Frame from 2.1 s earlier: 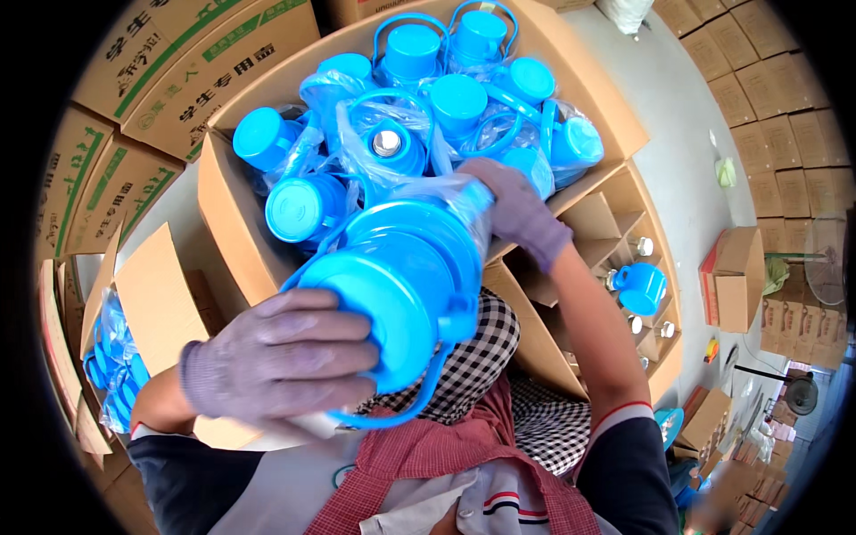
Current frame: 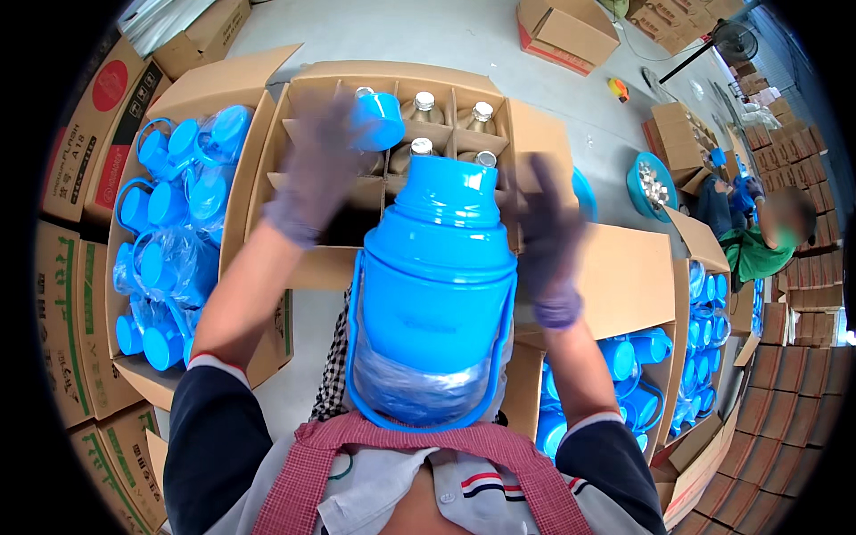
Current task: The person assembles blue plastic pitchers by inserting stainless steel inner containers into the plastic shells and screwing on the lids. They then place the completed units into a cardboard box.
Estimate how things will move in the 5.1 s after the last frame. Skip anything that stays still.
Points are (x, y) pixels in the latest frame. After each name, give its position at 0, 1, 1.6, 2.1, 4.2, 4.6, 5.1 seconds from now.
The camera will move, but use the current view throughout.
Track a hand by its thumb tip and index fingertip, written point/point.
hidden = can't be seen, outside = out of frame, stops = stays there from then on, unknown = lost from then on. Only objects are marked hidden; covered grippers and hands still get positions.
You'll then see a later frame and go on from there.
blue pitcher shell in plastic wrap: (428, 341) (465, 318) (428, 324) (428, 324) (428, 324) (417, 341) (416, 352)
blue screw-on pitcher top: (444, 214) (444, 214) (444, 214) (444, 214) (433, 71) (446, 224) (439, 248)
shiny silver inner container: hidden (417, 226) (481, 80) (505, 114) (429, 181) hidden hidden
left hand: (399, 158)/(403, 110) (419, 211)/(419, 179) outside (410, 16)/outside (434, 18)/(445, 19) (460, 226)/(482, 134) (451, 278)/(487, 180)
right hand: (586, 218)/(555, 170) (566, 221)/(514, 202) (560, 173)/(485, 144) (526, 191)/(512, 167) (546, 144)/(497, 148) (459, 182)/(431, 154) (452, 214)/(444, 188)

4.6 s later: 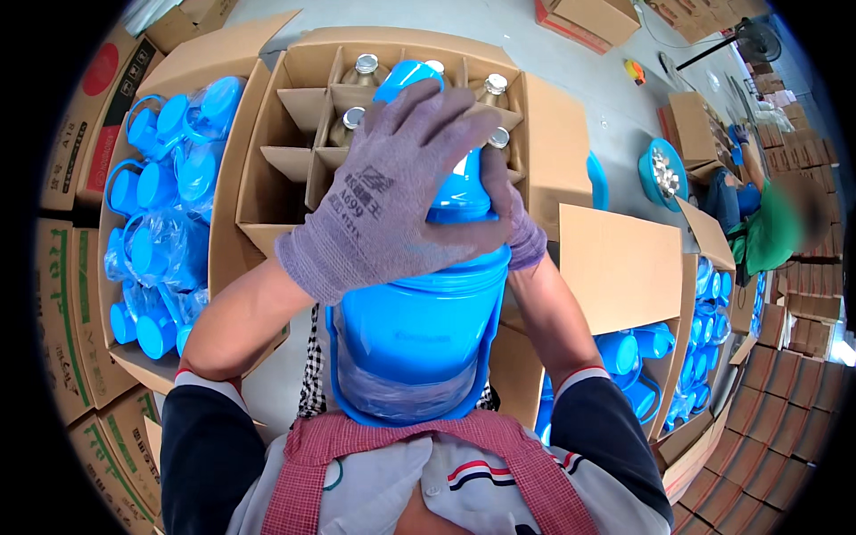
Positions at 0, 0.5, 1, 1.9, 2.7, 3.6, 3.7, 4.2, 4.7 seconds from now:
blue pitcher shell in plastic wrap: (415, 341) (413, 355) (412, 330) (412, 336) (412, 331) (371, 367) (372, 367) (229, 504) (117, 382)
blue screw-on pitcher top: (448, 207) (443, 239) (417, 198) (451, 205) (418, 203) (238, 340) (240, 341) (156, 457) (105, 355)
left hand: (464, 221)/(495, 117) (453, 279)/(499, 173) (377, 212)/(371, 109) (457, 255)/(505, 106) (453, 158)/(475, 110) (205, 349)/(208, 319) (201, 345)/(204, 319) (130, 450)/(92, 404) (124, 350)/(82, 366)
right hand: (465, 169)/(433, 135) (456, 207)/(447, 174) (533, 155)/(464, 149) (489, 172)/(458, 142) (473, 210)/(469, 171) (480, 389)/(478, 374) (485, 379)/(480, 355) (208, 478)/(143, 337) (97, 289)/(88, 270)

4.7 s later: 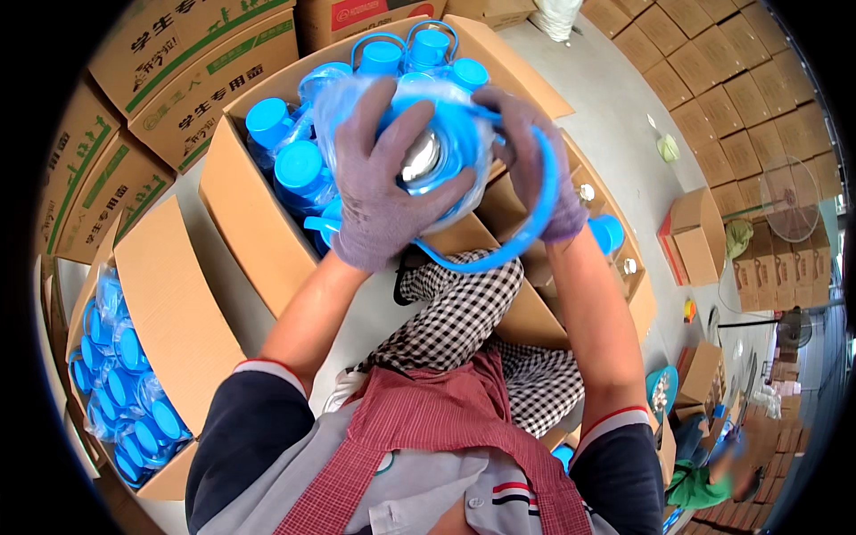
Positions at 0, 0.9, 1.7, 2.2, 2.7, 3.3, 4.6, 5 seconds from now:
blue screw-on pitcher top: (435, 144) (425, 159) (421, 174) (421, 174) (421, 174) (421, 174) hidden hidden
blue pitcher shell in plastic wrap: (456, 150) (456, 150) (456, 150) (469, 139) (505, 243) (546, 398) (547, 373) (541, 354)
blue cup lid: (476, 138) (476, 138) (476, 138) (476, 107) (555, 194) (645, 336) (435, 142) (438, 168)
blue screw-on pitcher top: hidden hidden hidden hidden hidden (610, 356) (615, 337) (623, 307)
left hand: (453, 171)/(434, 113) (406, 142)/(400, 132) (495, 124)/(485, 102) (464, 131)/(473, 117) unknown
right hand: (492, 122)/(483, 98) (418, 105)/(425, 107) (546, 337)/(555, 323) (540, 383)/(554, 364) (657, 369)/(699, 331) (620, 395)/(641, 386) (650, 372)/(630, 346) (573, 394)/(615, 377)

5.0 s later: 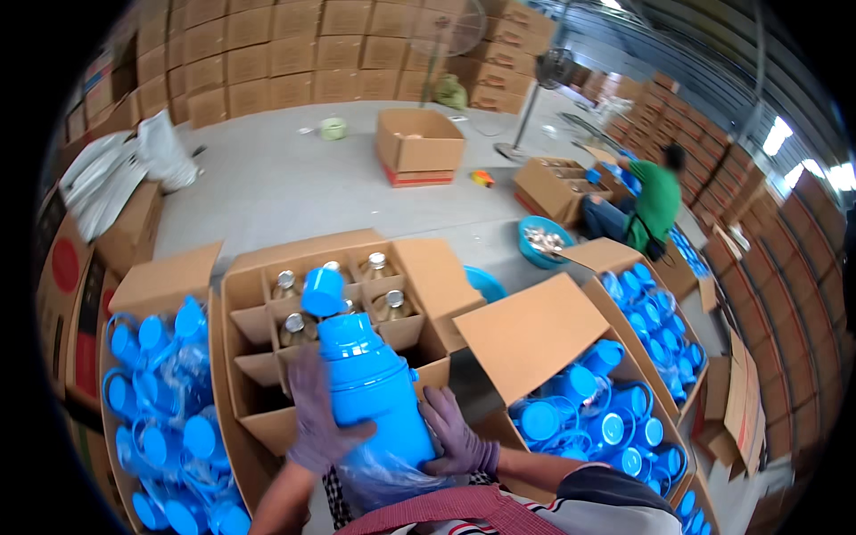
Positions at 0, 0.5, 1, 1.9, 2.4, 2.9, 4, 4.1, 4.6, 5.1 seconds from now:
blue pitcher shell in plastic wrap: (384, 441) (396, 427) (395, 402) stops
blue screw-on pitcher top: (358, 354) (376, 342) (350, 316) (285, 334) (285, 334) (269, 337) (373, 265) (376, 261) (358, 230) (381, 298)
shiny silver inner container: (392, 306) (392, 306) (392, 306) (402, 293) (424, 247) (393, 277) (352, 268) (358, 262) (354, 240) (349, 296)
left hand: (332, 413)/(276, 356) (329, 338)/(315, 307) (317, 290)/(315, 274) (411, 278)/(407, 246) (473, 200)/(442, 131) (255, 341)/(230, 313) (357, 299)/(366, 204) (361, 297)/(369, 199) (346, 244)/(339, 159) (311, 137)/(328, 146)
right hand: (436, 433)/(442, 379) (418, 339)/(404, 312) (424, 301)/(407, 272) (449, 326)/(432, 334) (473, 284)/(427, 265) (427, 316)/(416, 303) (421, 305)/(384, 302) (424, 303)/(386, 299) (434, 277)/(384, 283) (413, 306)/(406, 306)

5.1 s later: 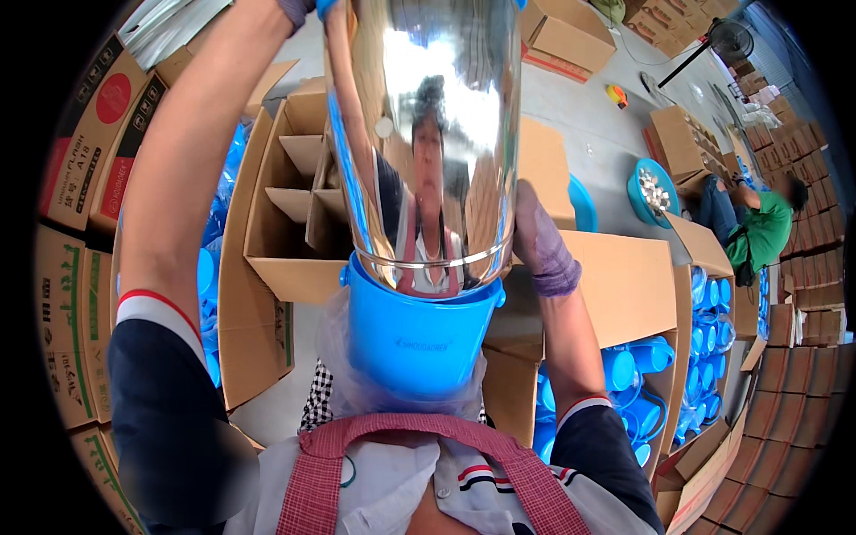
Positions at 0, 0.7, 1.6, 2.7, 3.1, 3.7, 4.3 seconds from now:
blue pitcher shell in plastic wrap: (420, 341) (422, 347) (421, 332) (421, 332) (422, 339) (368, 369) (390, 388)
blue screw-on pitcher top: (474, 172) (468, 248) (443, 235) (438, 229) (450, 239) (233, 328) (248, 352)
left hand: outside (481, 254)/(505, 166) (426, 252)/(447, 160) (393, 216)/(390, 129) (458, 228)/(460, 157) (202, 282)/(234, 262) (203, 330)/(229, 304)
right hand: (507, 193)/(498, 187) (473, 205)/(441, 180) (509, 198)/(501, 186) (560, 212)/(492, 224) (511, 191)/(461, 195) (438, 445)/(442, 436) (444, 428)/(442, 408)

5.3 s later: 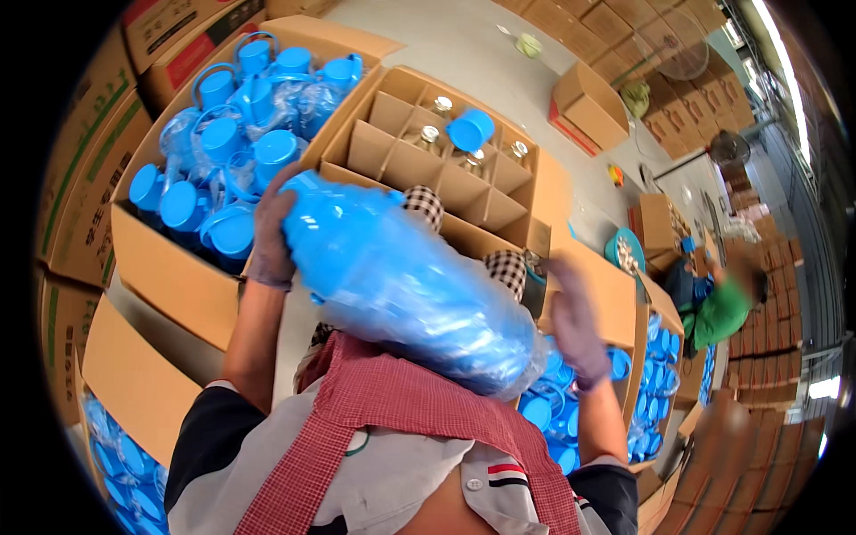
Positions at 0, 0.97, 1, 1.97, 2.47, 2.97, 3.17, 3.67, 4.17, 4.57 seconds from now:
blue pitcher shell in plastic wrap: (421, 297) (318, 87) (318, 85) (299, 118) (299, 118) (299, 118) (299, 118) (299, 118) (299, 118) hidden
blue screw-on pitcher top: (321, 221) (321, 46) (321, 43) (304, 110) (304, 110) (304, 110) (304, 110) (304, 110) (304, 110) hidden
shiny silver inner container: hidden (328, 24) (328, 21) (311, 101) (311, 101) (311, 101) (311, 101) hidden hidden hidden
blue pitcher shell in plastic wrap: (261, 114) (261, 114) (261, 114) (261, 114) (264, 91) outside (396, 70) (410, 205) (409, 218) (412, 216)
blue cup lid: (255, 96) (255, 96) (255, 96) (255, 96) (255, 40) outside (346, 36) (360, 165) (340, 201) (326, 83)
left hand: (287, 193)/(306, 165) (331, 32)/(342, 3) (331, 30)/(341, 2) (263, 93)/(244, 79) (253, 39)/(242, 35) outside (351, 28)/(345, 26) (342, 179)/(357, 121) (324, 170)/(329, 166) (320, 93)/(320, 69)
right hand: (547, 300)/(552, 263) (351, 32)/(353, 41) (351, 31)/(353, 39) (350, 118)/(342, 113) (289, 97)/(300, 91) outside (418, 65)/(434, 51) (424, 221)/(448, 208) (416, 244)/(432, 222) (439, 232)/(455, 221)

